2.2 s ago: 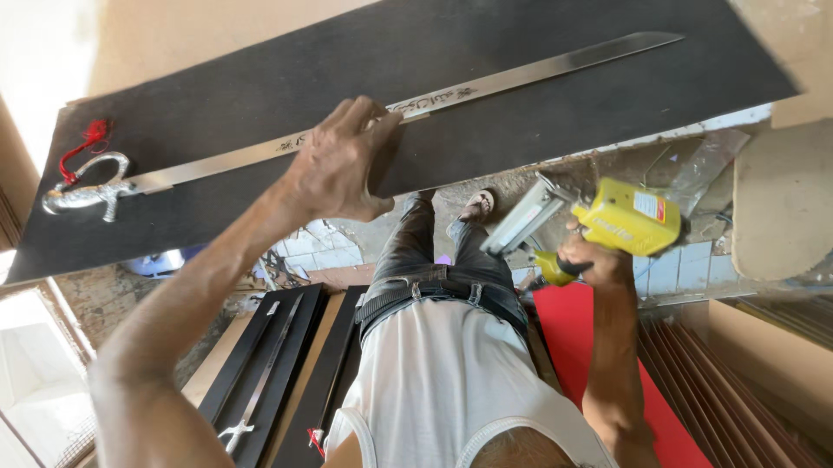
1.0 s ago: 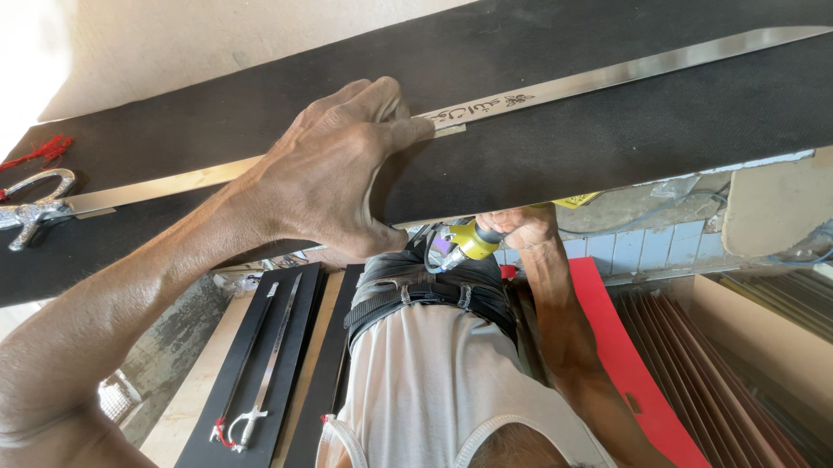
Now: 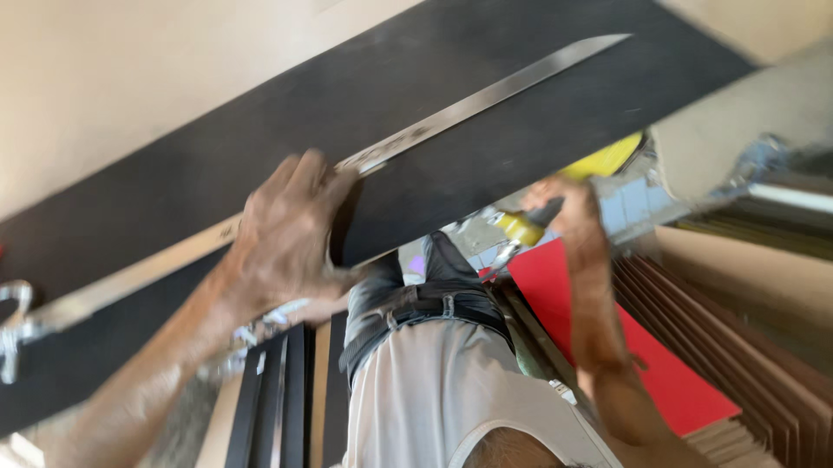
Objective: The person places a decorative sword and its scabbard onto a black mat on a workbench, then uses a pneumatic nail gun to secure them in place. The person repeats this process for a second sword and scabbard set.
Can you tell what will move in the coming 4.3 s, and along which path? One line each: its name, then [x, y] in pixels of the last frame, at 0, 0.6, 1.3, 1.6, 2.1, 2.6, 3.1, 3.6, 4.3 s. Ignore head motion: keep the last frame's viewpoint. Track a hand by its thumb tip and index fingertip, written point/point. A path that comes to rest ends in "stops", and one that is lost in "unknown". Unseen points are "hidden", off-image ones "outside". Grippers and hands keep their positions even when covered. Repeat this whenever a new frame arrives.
black rectangular backing board: [351, 175] [266, 155] [261, 168] [108, 75] [136, 115] [185, 163] [200, 159] stops
silver sword with red tassel: [341, 169] [264, 194] [256, 199] [11, 71] [86, 55] [163, 124] stops
black scabbard with silver ends: hidden hidden hidden hidden hidden hidden outside outside [190, 138]
yellow pneumatic nail gun: [560, 189] outside outside stops
left hand: [365, 273]/[342, 176] [357, 257]/[331, 242] [298, 247]/[316, 244] [53, 161]/[75, 170] outside [151, 45]/[136, 33] [119, 75]/[94, 59] [113, 118]/[95, 97] outside
right hand: [548, 184]/[550, 189] outside [175, 61]/[189, 42] outside [279, 182]/[285, 185] [341, 88]/[335, 74] outside outside [460, 46]/[476, 35]

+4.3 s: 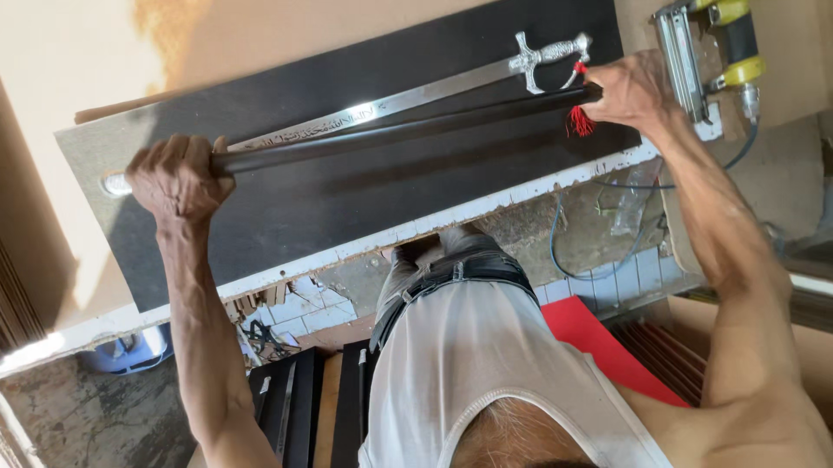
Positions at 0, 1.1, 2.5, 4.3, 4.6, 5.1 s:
black rectangular backing board: [364, 149] [364, 149] [364, 149] [353, 169] [350, 193] [368, 193]
silver sword with red tassel: [349, 117] [349, 117] [349, 117] [363, 133] [365, 162] [376, 167]
black scabbard with silver ends: [371, 137] [376, 200] [385, 192] [385, 202] [390, 228] [395, 231]
yellow pneumatic nail gun: [716, 39] [716, 39] [716, 39] [742, 154] [720, 288] [572, 318]
left hand: [216, 138]/[200, 171] [287, 242]/[259, 229] [320, 217]/[299, 202] [368, 98]/[348, 68] [383, 124]/[366, 94] [472, 250]/[450, 198]
right hand: [584, 101]/[599, 93] [551, 154]/[561, 120] [565, 148]/[572, 121] [761, 168]/[780, 144] [704, 294]/[711, 287] [569, 319]/[572, 311]

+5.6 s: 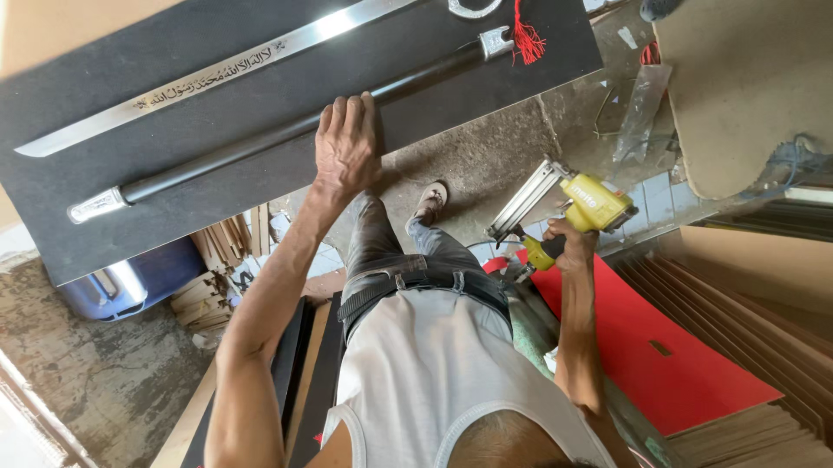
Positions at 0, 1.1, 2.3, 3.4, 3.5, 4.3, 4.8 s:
black rectangular backing board: [273, 97] [277, 50] [276, 54] [248, 41] [254, 52] [322, 104] [277, 85]
silver sword with red tassel: [267, 55] [196, 3] [209, 5] [177, 5] [192, 7] [301, 54] [243, 31]
black scabbard with silver ends: [302, 127] [291, 20] [277, 22] [264, 16] [269, 32] [354, 114] [267, 77]
yellow pneumatic nail gun: [570, 214] [420, 121] [369, 139] [507, 84] [519, 101] [550, 219] [423, 202]
left hand: [364, 142]/[361, 93] [315, 81]/outside [321, 80]/[318, 2] [311, 81]/outside [319, 92]/[335, 1] [248, 208]/[236, 171] [179, 210]/[163, 144]
right hand: [552, 221]/[559, 205] [416, 150]/[414, 122] [367, 167]/[381, 172] [505, 124]/[507, 92] [517, 141]/[521, 111] [557, 233]/[565, 216] [434, 225]/[437, 203]

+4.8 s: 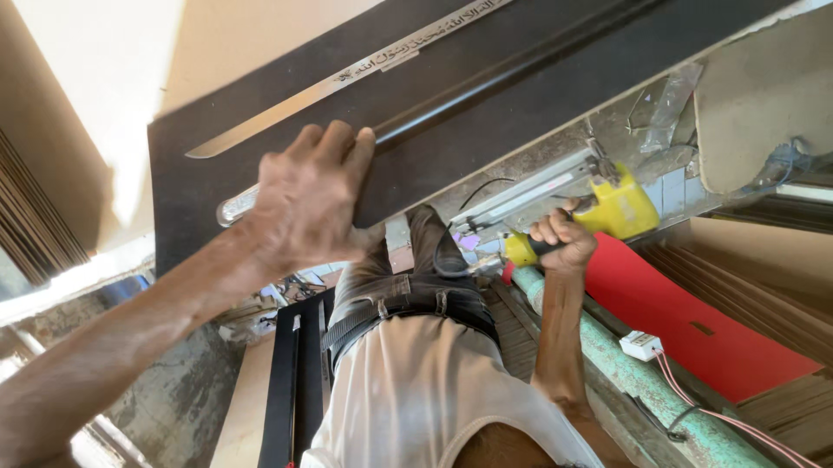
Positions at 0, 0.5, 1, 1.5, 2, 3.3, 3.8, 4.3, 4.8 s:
black rectangular backing board: [456, 78] [491, 23] [485, 14] [481, 15] [471, 26] [478, 95] [454, 85] [431, 50] [433, 36]
silver sword with red tassel: [462, 18] outside outside outside outside [382, 84] [330, 72] [333, 39] [341, 24]
black scabbard with silver ends: [501, 75] [538, 23] [532, 18] [523, 13] [515, 24] [526, 91] [465, 65] [463, 40] [471, 28]
yellow pneumatic nail gun: [579, 208] [510, 166] [507, 166] [488, 185] [474, 190] [540, 235] [450, 222] [407, 219] [404, 222]
left hand: [367, 217]/[352, 142] [368, 215]/[349, 112] [362, 216]/[356, 107] [362, 204]/[353, 104] [366, 205]/[354, 106] [362, 237]/[357, 179] [327, 240]/[312, 134] [328, 235]/[311, 114] [328, 228]/[318, 109]
right hand: [563, 228]/[569, 206] [496, 187]/[498, 157] [492, 186]/[494, 159] [477, 203]/[475, 173] [465, 210]/[461, 182] [534, 257]/[534, 232] [433, 252]/[427, 227] [396, 243]/[385, 218] [395, 239]/[384, 221]

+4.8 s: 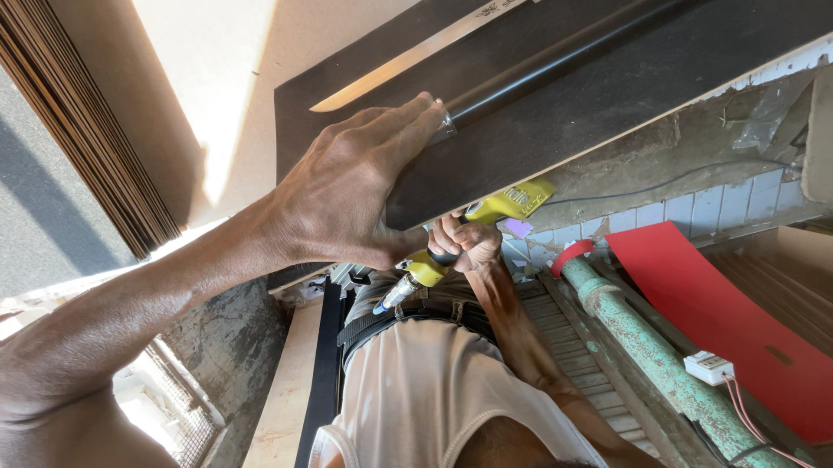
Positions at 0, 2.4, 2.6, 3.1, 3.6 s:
black rectangular backing board: [586, 32] outside [581, 21] [582, 31] [582, 31]
silver sword with red tassel: [482, 16] outside outside outside outside
black scabbard with silver ends: [625, 20] [634, 63] [580, 88] [584, 101] [583, 96]
yellow pneumatic nail gun: [479, 218] outside outside outside outside
left hand: [419, 234]/[426, 105] [648, 34]/outside [609, 94]/[611, 64] [634, 95]/[639, 62] outside
right hand: [467, 236]/[458, 217] outside outside outside outside

